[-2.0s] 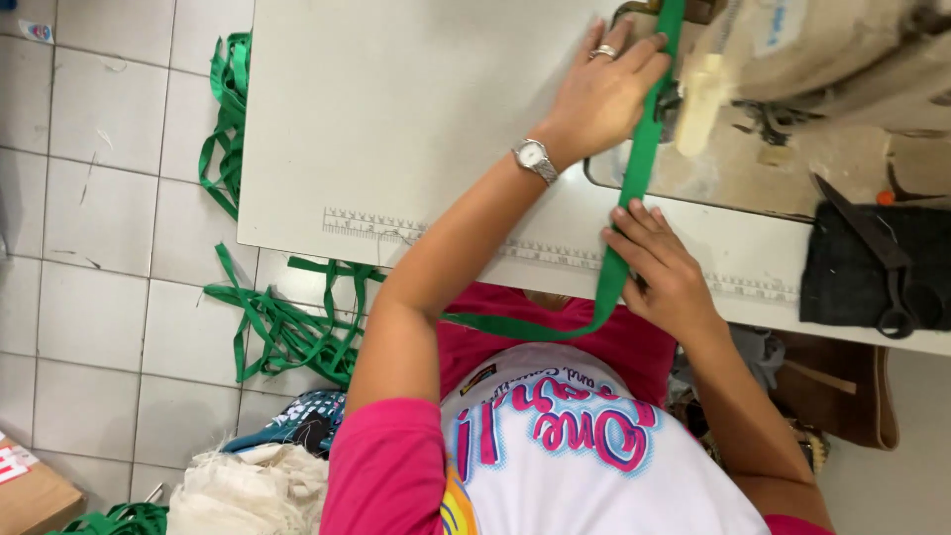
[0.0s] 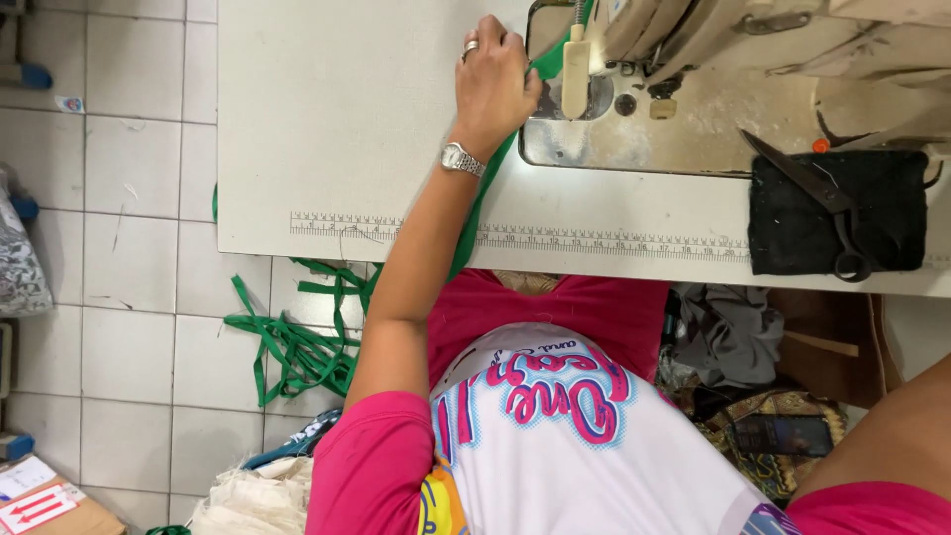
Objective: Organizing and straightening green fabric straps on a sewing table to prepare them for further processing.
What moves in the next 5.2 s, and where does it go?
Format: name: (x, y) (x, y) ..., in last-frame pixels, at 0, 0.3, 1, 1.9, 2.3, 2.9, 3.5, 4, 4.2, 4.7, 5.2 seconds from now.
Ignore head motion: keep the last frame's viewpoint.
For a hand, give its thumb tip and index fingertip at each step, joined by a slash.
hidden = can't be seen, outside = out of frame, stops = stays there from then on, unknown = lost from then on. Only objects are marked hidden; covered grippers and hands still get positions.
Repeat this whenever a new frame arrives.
long green fabric strap: (501, 149) (485, 150) (447, 192) (474, 182) (458, 216) (432, 262) (441, 265) (438, 258) (437, 260) (445, 262) (455, 266)
left hand: (530, 73)/(513, 64) (493, 67)/(480, 59) (442, 267)/(430, 249) (459, 280)/(455, 272) (443, 287)/(451, 288) (407, 318)/(425, 311) (421, 307)/(425, 298) (413, 322)/(427, 326) (414, 320)/(427, 325) (414, 319)/(426, 323) (428, 318)/(436, 324)

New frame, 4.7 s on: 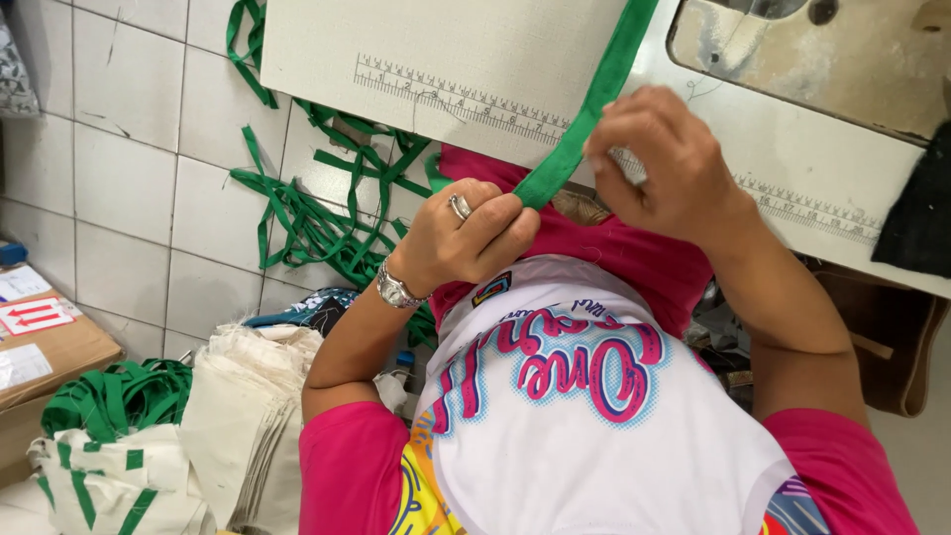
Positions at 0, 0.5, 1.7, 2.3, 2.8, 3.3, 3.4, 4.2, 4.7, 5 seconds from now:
long green fabric strap: (575, 144) (588, 152) (597, 149) (590, 164) (582, 130) (571, 150) (565, 142) (535, 188) (534, 182) (547, 170)
left hand: (520, 207)/(528, 215) (539, 210)/(543, 219) (542, 206)/(543, 214) (558, 207)/(556, 216) (517, 178)/(521, 189) (519, 192)/(523, 173) (520, 187)/(525, 178) (534, 199)/(539, 186) (520, 189)/(530, 174) (517, 190)/(527, 182)
right hand: (595, 148)/(594, 150) (560, 191)/(569, 193) (624, 165)/(618, 159) (589, 189)/(592, 187) (599, 176)/(589, 184) (575, 132)/(571, 128) (570, 137)/(566, 117) (559, 160)/(570, 181) (543, 158)/(551, 176) (571, 146)/(569, 153)

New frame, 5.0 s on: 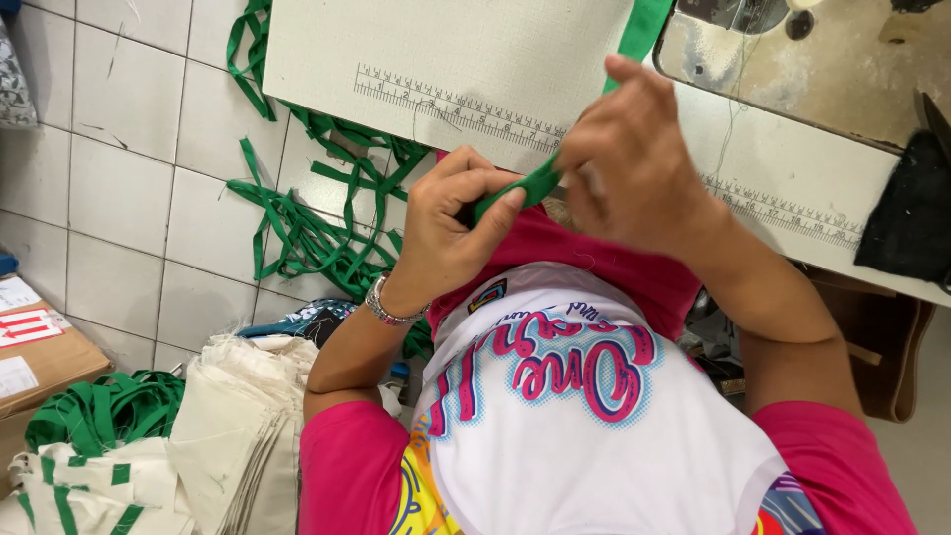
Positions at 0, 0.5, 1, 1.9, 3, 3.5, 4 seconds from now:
long green fabric strap: (548, 174) (545, 130) (556, 133) (569, 131) (584, 126) (591, 138) (640, 61)
left hand: (519, 192)/(528, 186) (481, 177)/(489, 189) (509, 171)/(507, 177) (526, 194)/(514, 220) (536, 173)/(518, 210) (523, 176)/(513, 200) (517, 176)/(494, 196)
right hand: (571, 150)/(570, 157) (631, 32)/(620, 26) (550, 128)/(559, 142) (555, 180)/(555, 185) (571, 171)/(565, 175) (656, 112)/(645, 103) (566, 132)/(582, 148)

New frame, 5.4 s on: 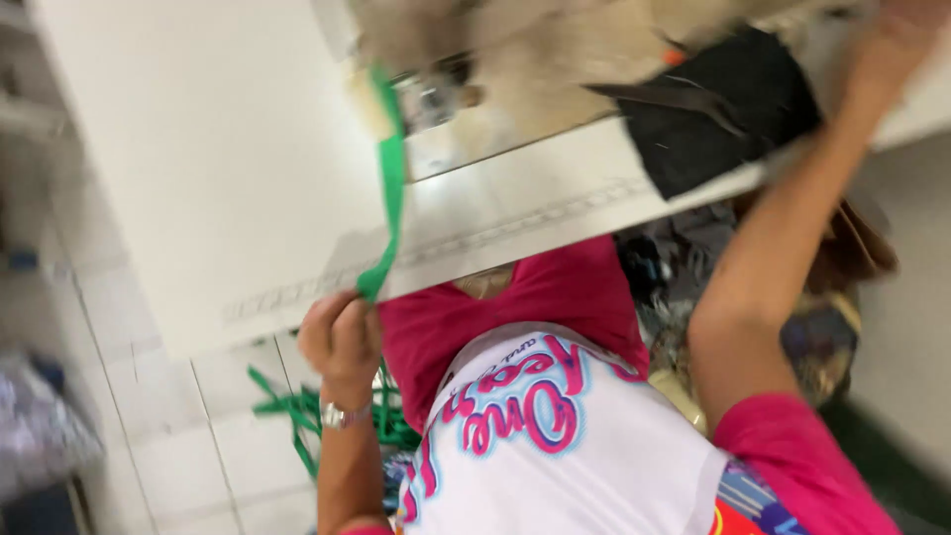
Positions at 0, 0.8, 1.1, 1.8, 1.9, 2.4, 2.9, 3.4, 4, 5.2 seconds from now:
long green fabric strap: (392, 230) (332, 260) (338, 259) (321, 288) (311, 304) (316, 345) (318, 344) (334, 332) (334, 328) (296, 292)
left hand: (364, 297)/(367, 304) (329, 343)/(347, 345) (320, 337)/(331, 343) (291, 344)/(319, 335) (295, 338)/(323, 330) (308, 339)/(336, 351) (306, 343)/(339, 340) (314, 333)/(345, 335) (314, 331)/(346, 335) (278, 378)/(305, 371)
right hand: outside/(839, 24) (365, 289)/(364, 290) (349, 323)/(366, 333) (323, 298)/(312, 273) (304, 321)/(296, 296) (296, 321)/(324, 329) (300, 334)/(312, 332) (324, 302)/(337, 313) (317, 303)/(330, 304) (303, 287)/(307, 286)

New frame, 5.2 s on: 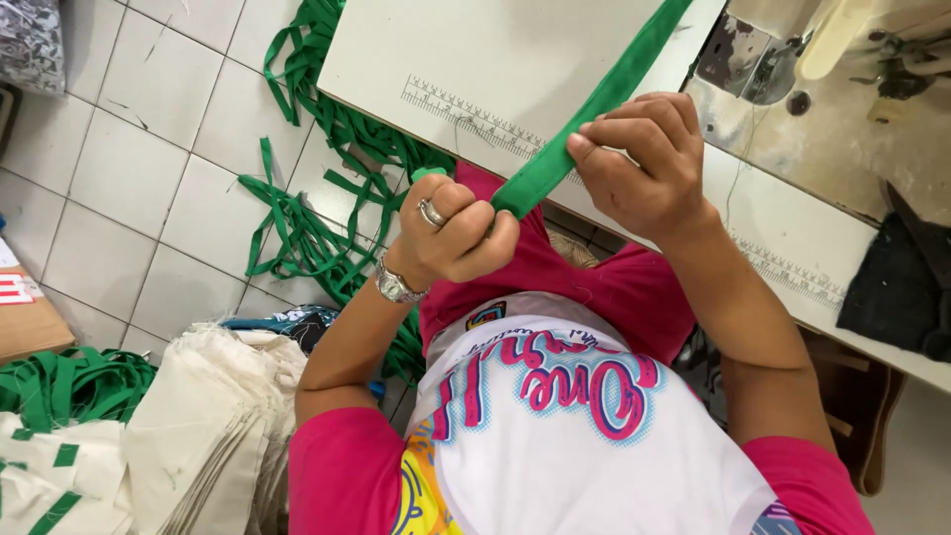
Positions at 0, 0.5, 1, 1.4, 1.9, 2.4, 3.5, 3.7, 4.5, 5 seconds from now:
long green fabric strap: (568, 146) (576, 156) (634, 118) (623, 126) (625, 132) (625, 129) (615, 136) (614, 140) (627, 143) (612, 170)
left hand: (484, 208)/(506, 221) (497, 213)/(520, 219) (553, 211)/(546, 221) (571, 193)/(557, 201) (583, 199)/(564, 205) (574, 184)/(558, 209) (530, 179)/(524, 213) (536, 184)/(527, 220) (542, 189)/(528, 219) (561, 187)/(528, 206)
right hand: (565, 145)/(572, 148) (555, 203)/(563, 199) (583, 190)/(585, 188) (660, 173)/(664, 170) (604, 176)/(613, 184) (687, 148)/(668, 150) (604, 175)/(614, 164) (593, 184)/(601, 174) (718, 132)/(708, 128) (636, 164)/(625, 166)

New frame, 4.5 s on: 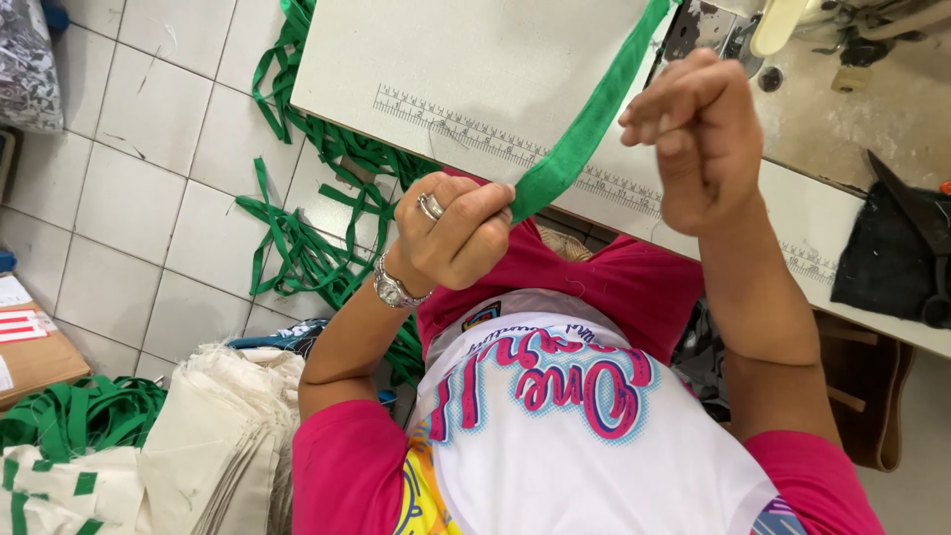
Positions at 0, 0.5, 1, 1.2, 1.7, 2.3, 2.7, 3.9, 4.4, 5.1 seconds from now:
long green fabric strap: (578, 144) (568, 171) (490, 102) (525, 146) (523, 139) (522, 159) (517, 161) (532, 120) (531, 122) (544, 120)
left hand: (499, 195)/(492, 225) (522, 191)/(493, 212) (421, 172)/(405, 193) (456, 165)/(467, 154) (475, 166)/(492, 164) (503, 180)/(514, 183) (486, 174)/(501, 171) (510, 147)/(490, 169) (481, 177)/(481, 192) (497, 165)/(497, 183)
right hand: (664, 126)/(656, 122) (587, 164)/(580, 166) (611, 116)/(608, 112) (526, 153)/(528, 124) (513, 157)/(522, 144) (539, 146)/(536, 173) (573, 149)/(559, 157) (541, 98)/(540, 94) (525, 159)/(532, 157) (589, 116)/(583, 113)

